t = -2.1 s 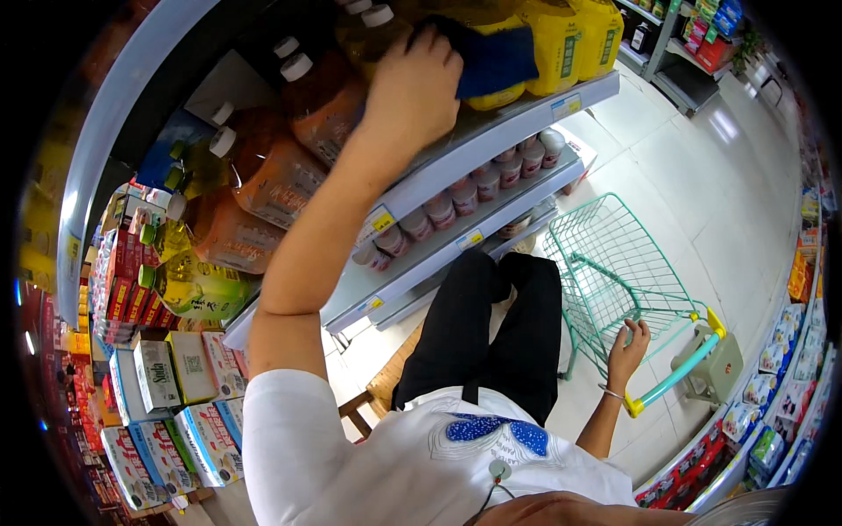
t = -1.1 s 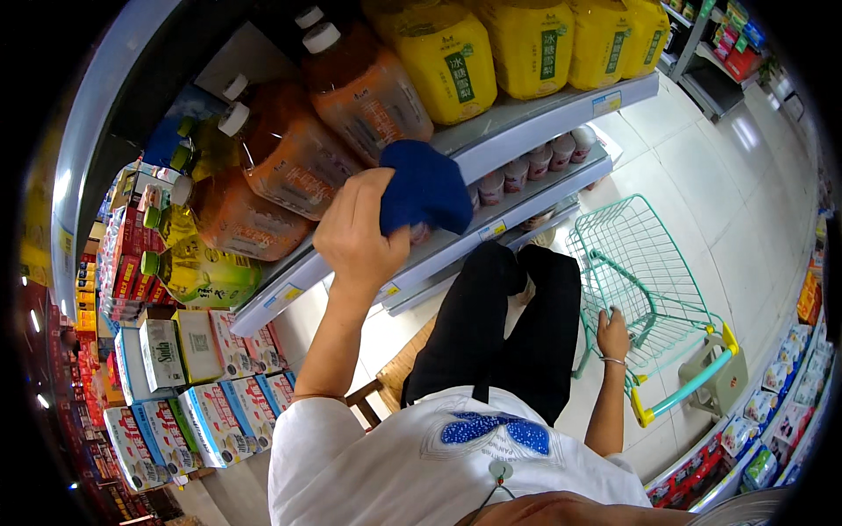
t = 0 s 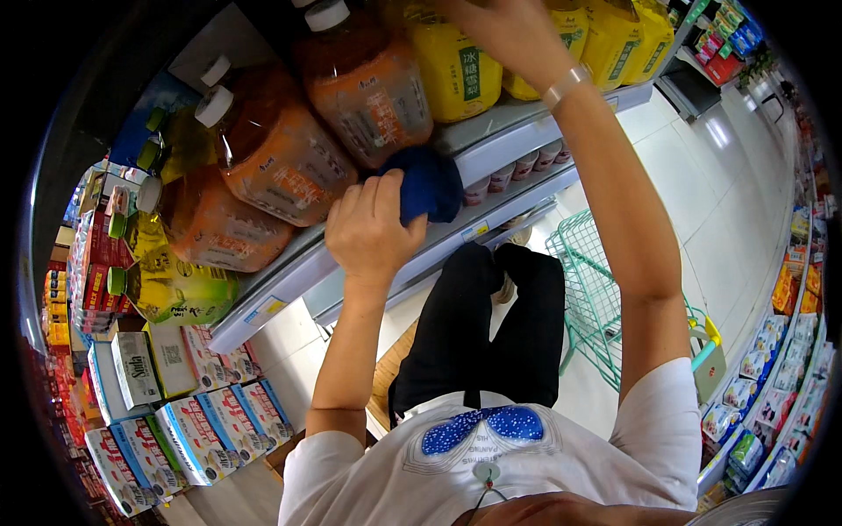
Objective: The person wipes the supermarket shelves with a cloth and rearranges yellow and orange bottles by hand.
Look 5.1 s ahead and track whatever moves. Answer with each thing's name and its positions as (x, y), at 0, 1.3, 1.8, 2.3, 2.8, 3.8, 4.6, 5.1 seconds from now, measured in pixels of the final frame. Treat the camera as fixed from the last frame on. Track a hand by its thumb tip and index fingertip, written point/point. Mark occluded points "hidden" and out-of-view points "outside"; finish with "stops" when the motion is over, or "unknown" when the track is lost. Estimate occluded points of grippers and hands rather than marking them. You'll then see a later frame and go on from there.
blue cloth: (424, 184) (420, 189) (423, 186) (438, 203) (506, 165) (382, 275) (115, 87) hidden
left hand: (410, 205)/(401, 173) (419, 213)/(410, 182) (413, 210)/(401, 178) (415, 224)/(418, 187) (478, 167)/(483, 133) (333, 257)/(358, 236) unknown
right hand: (447, 1)/outside outside (459, 119)/(447, 83) (563, 336)/(563, 329) (585, 316)/(595, 315) (592, 310)/(597, 311) (587, 312)/(591, 315) (585, 314)/(589, 315)

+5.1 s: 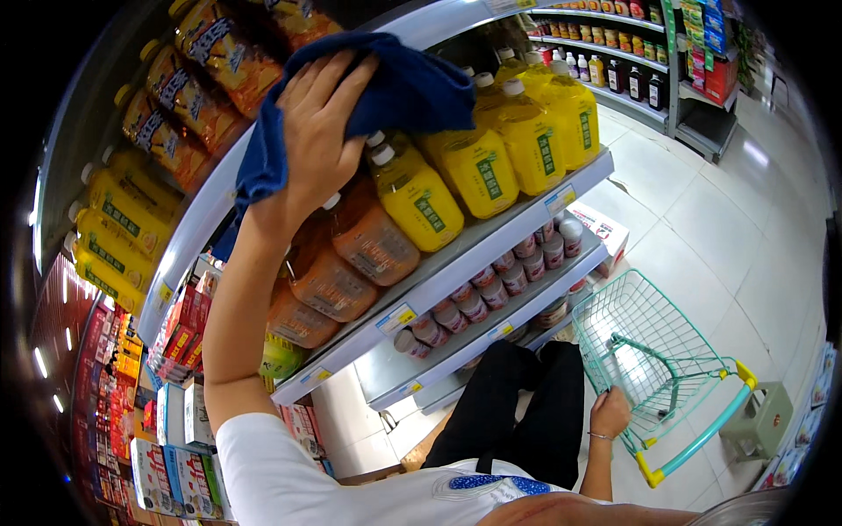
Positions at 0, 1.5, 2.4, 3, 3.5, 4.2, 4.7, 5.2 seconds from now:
blue cloth: (375, 92) (517, 301) (474, 283) (473, 279) (476, 278) (472, 277) (487, 282) (491, 283)
yellow pear drink bottle: (478, 168) (478, 168) (471, 172) (605, 315) (618, 374) (607, 383) stops
yellow pear drink bottle: (423, 136) (423, 136) (423, 136) (423, 136) (423, 136) (423, 136) (535, 166) (570, 315)
left hand: (346, 119)/(373, 60) (502, 285)/(508, 252) (456, 282)/(449, 257) (458, 280)/(451, 256) (462, 282)/(454, 257) (459, 282)/(455, 261) (478, 269)/(468, 256) (483, 266)/(472, 249)
right hand: (607, 392)/(612, 393) (613, 385)/(620, 392) (473, 124)/(489, 101) (637, 283)/(658, 290) (635, 361)/(652, 363) (472, 138)/(479, 118) (542, 112)/(540, 89) (677, 249)/(697, 252)

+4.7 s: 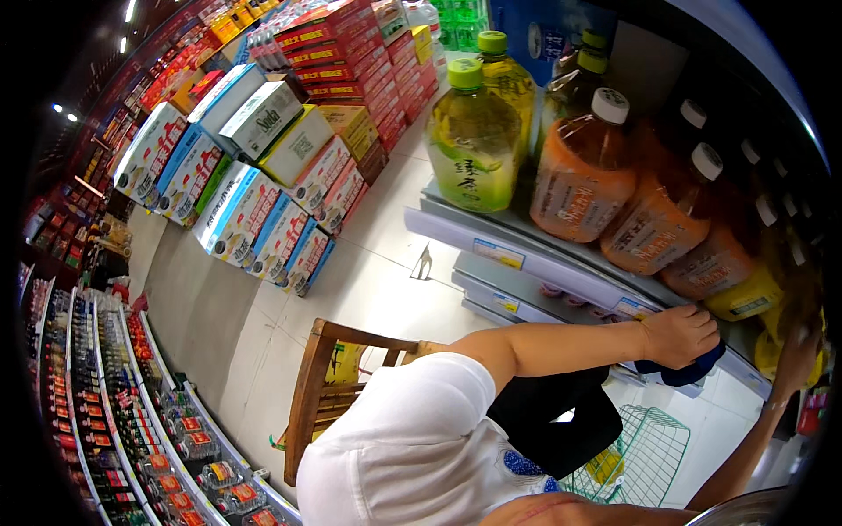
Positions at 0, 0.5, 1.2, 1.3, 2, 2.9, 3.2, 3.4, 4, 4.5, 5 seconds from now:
yellow pear drink bottle: (774, 350) (695, 472) hidden hidden hidden (593, 495) (589, 493) (585, 509) (593, 501) (607, 497) (607, 497)
left hand: (698, 351)/(706, 336) (698, 350)/(710, 332) (696, 352)/(710, 335) (692, 348)/(706, 330) (693, 349)/(708, 333) (691, 354)/(709, 336) (685, 357)/(702, 338) (697, 369)/(714, 352) (685, 348)/(705, 335) (680, 348)/(702, 332) (679, 358)/(700, 338)
right hand: (801, 323)/(815, 314) (734, 512)/(729, 522) (616, 478)/(617, 491) (621, 467)/(623, 480) (630, 455)/(633, 465) (620, 474)/(623, 481) (606, 482)/(610, 487) (577, 511)/(581, 515) (596, 477)/(598, 484) (751, 355)/(753, 346) (790, 212)/(795, 211)

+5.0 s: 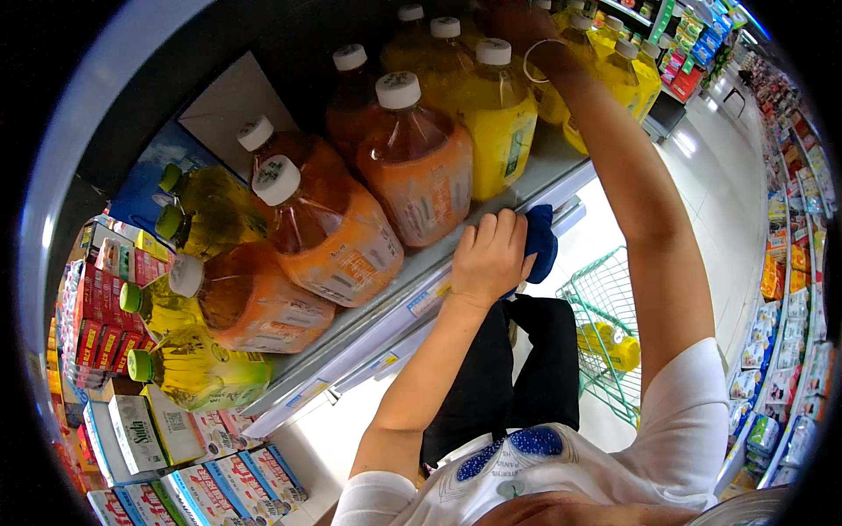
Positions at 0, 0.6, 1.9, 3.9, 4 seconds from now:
blue cloth: (538, 242) (542, 241) (534, 247) (567, 350) (569, 352)
left hand: (524, 251)/(518, 220) (530, 251)/(522, 217) (515, 233)/(513, 210) (529, 351)/(519, 326) (529, 349)/(520, 322)
right hand: (477, 24)/(483, 16) (481, 22)/(499, 18) (622, 289)/(635, 284) (619, 347)/(616, 335) (624, 345)/(620, 333)

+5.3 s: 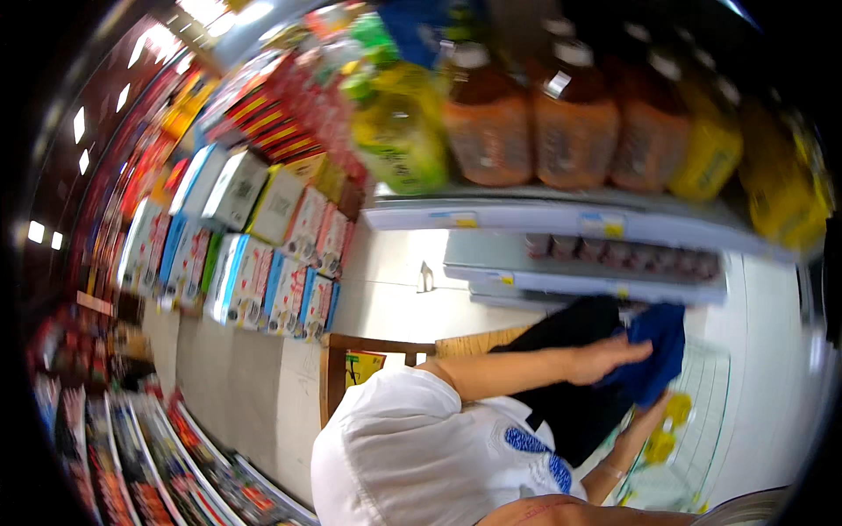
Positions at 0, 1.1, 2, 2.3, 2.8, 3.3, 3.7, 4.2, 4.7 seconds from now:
blue cloth: (651, 352) (662, 316) (725, 195) hidden hidden hidden (717, 159) (735, 204) (664, 225)
left hand: (643, 343)/(660, 348) (648, 330)/(664, 295) (594, 209)/(601, 199) (602, 211)/(604, 208) (596, 215)/(595, 209) (604, 207)/(595, 203) (605, 203)/(596, 198) (610, 206)/(605, 201) (604, 215)/(606, 202)
right hand: (670, 384)/(659, 370) (674, 374)/(705, 340) (720, 212)/(737, 181) (690, 162)/(683, 134) (671, 91)/(672, 81) (676, 128)/(673, 120) (690, 178)/(684, 158) (695, 203)/(703, 201) (648, 234)/(639, 240)

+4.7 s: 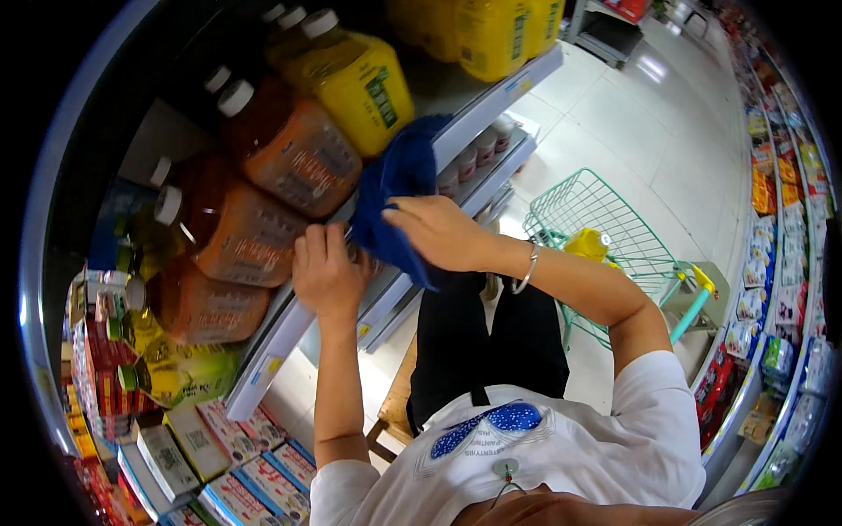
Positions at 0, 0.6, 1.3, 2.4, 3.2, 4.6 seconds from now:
blue cloth: (397, 191) (416, 151) (431, 145) (361, 245) (368, 236) (350, 270)
left hand: (350, 238)/(339, 230) (352, 228)/(344, 229) (356, 284)/(342, 269) (357, 212)/(328, 211) (362, 208)/(329, 208) (352, 273)/(334, 236)
right hand: (389, 219)/(392, 226) (421, 162)/(425, 130) (447, 151)/(435, 129) (571, 275)/(588, 263) (572, 266)/(590, 257) (586, 265)/(593, 255)

